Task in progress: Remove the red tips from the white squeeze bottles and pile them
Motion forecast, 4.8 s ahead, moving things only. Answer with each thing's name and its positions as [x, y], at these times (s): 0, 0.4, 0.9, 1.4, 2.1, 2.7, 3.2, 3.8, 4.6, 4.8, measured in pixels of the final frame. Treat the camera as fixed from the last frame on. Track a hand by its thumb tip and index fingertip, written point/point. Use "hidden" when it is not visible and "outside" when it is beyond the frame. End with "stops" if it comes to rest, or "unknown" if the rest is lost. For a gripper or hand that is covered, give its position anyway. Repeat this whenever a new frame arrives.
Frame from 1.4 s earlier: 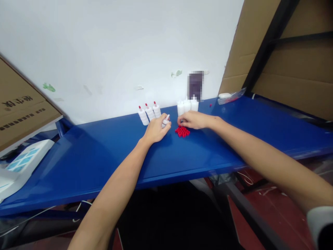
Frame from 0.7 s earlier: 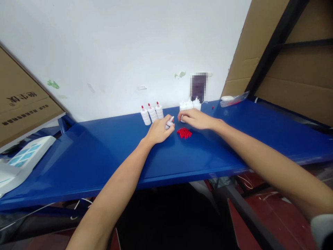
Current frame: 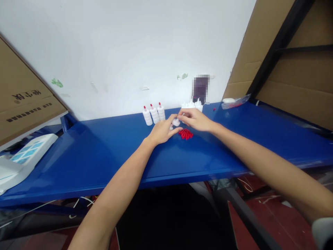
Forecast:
white squeeze bottle: [175, 123] [185, 117] [185, 117] [185, 117] hidden hidden hidden hidden hidden hidden
left hand: [181, 128]/[178, 119] [176, 123]/[171, 128] [171, 119]/[170, 121] [175, 121]/[176, 118] [173, 126]/[174, 126] [173, 121]/[174, 120] [169, 123]/[173, 120] [164, 124]/[168, 121] stops
right hand: [178, 116]/[181, 120] [187, 111]/[188, 114] [186, 113]/[190, 116] [183, 110]/[188, 113] [174, 120]/[179, 125] [173, 116]/[180, 124] [174, 119]/[183, 125] [186, 124]/[184, 125] [188, 126]/[183, 127] [186, 126]/[180, 128]

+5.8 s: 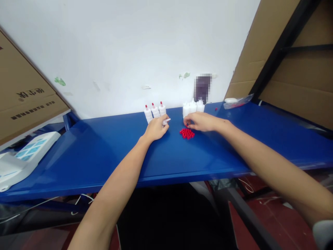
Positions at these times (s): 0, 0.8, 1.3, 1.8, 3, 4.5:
white squeeze bottle: [164, 122] [164, 123] [164, 122] [165, 123] [185, 117] hidden
left hand: [166, 125]/[169, 123] [166, 125]/[169, 123] [165, 125]/[169, 123] [166, 125]/[170, 123] [174, 121]/[174, 116] [175, 121]/[178, 121]
right hand: [190, 127]/[187, 127] [191, 127]/[187, 127] [192, 127]/[186, 128] [194, 128]/[185, 129] [188, 112]/[190, 119] [179, 117]/[183, 124]

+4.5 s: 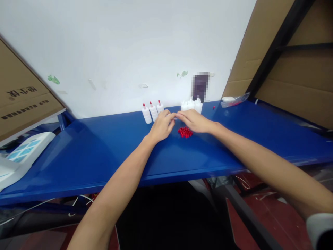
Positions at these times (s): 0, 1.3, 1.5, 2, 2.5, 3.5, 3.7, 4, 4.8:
white squeeze bottle: hidden [166, 122] [166, 123] [169, 123] [173, 122] [192, 111] [192, 111] [192, 110] hidden
red bottle tip: hidden hidden hidden hidden hidden [171, 117] [171, 120] [171, 120] [178, 117]
left hand: [173, 120]/[177, 120] [170, 121]/[174, 117] [170, 121]/[174, 117] [174, 122]/[177, 121] [177, 124]/[180, 118] [172, 119]/[174, 119] [175, 120]/[172, 126] [175, 120]/[170, 127] [178, 123]/[180, 116]
right hand: [177, 115]/[181, 122] [193, 127]/[189, 128] [191, 127]/[189, 129] [188, 124]/[186, 125] [178, 121]/[179, 124] [190, 104]/[191, 108] [189, 105]/[189, 109] [187, 107]/[187, 109] [176, 119]/[180, 121]

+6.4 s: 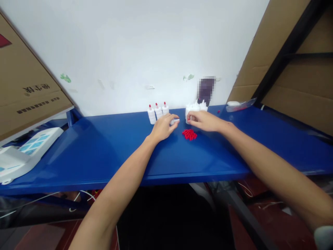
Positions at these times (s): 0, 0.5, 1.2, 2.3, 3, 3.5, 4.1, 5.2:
white squeeze bottle: [173, 122] [172, 123] [172, 123] [173, 123] [179, 112] [197, 113] [196, 113] hidden
white squeeze bottle: [152, 116] [152, 116] [152, 116] [152, 116] [152, 116] [152, 116] [147, 115] [176, 124]
red bottle tip: [150, 106] [150, 106] [150, 106] [150, 106] [150, 106] [150, 106] [147, 107] [181, 117]
left hand: [178, 122]/[179, 119] [178, 122]/[179, 121] [177, 123]/[178, 121] [178, 123]/[179, 120] [174, 116]/[171, 106] [148, 110]/[144, 103] [149, 110]/[148, 109] [180, 125]/[181, 123]
right hand: [189, 122]/[189, 123] [193, 127]/[189, 128] [192, 127]/[189, 130] [186, 122]/[181, 123] [186, 116]/[178, 109] [197, 110]/[190, 102] [196, 112]/[188, 108] [180, 120]/[183, 125]

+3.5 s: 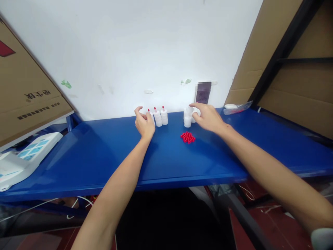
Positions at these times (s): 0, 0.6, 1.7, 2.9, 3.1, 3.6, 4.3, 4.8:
white squeeze bottle: [151, 118] [146, 119] [174, 128] [168, 124] stops
red bottle tip: [148, 110] [146, 111] [179, 121] hidden hidden hidden hidden hidden
left hand: [147, 114]/[143, 107] [148, 114]/[147, 113] [178, 129]/[179, 126] [172, 124]/[173, 120] stops
right hand: [195, 113]/[188, 106] [194, 116]/[186, 112] [178, 124]/[182, 129] [186, 126]/[183, 127] [187, 126]/[182, 128] [189, 128]/[184, 130] [191, 130]/[182, 133] [191, 129]/[182, 132]

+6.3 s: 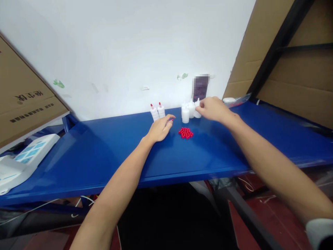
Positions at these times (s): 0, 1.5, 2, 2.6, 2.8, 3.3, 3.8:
white squeeze bottle: hidden [172, 125] [168, 123] stops
red bottle tip: [171, 119] hidden [179, 120] [179, 124] hidden hidden hidden
right hand: [197, 108]/[200, 113] [176, 120]/[180, 126] [179, 122]/[178, 124] [182, 124]/[177, 125] [181, 124]/[178, 126] stops

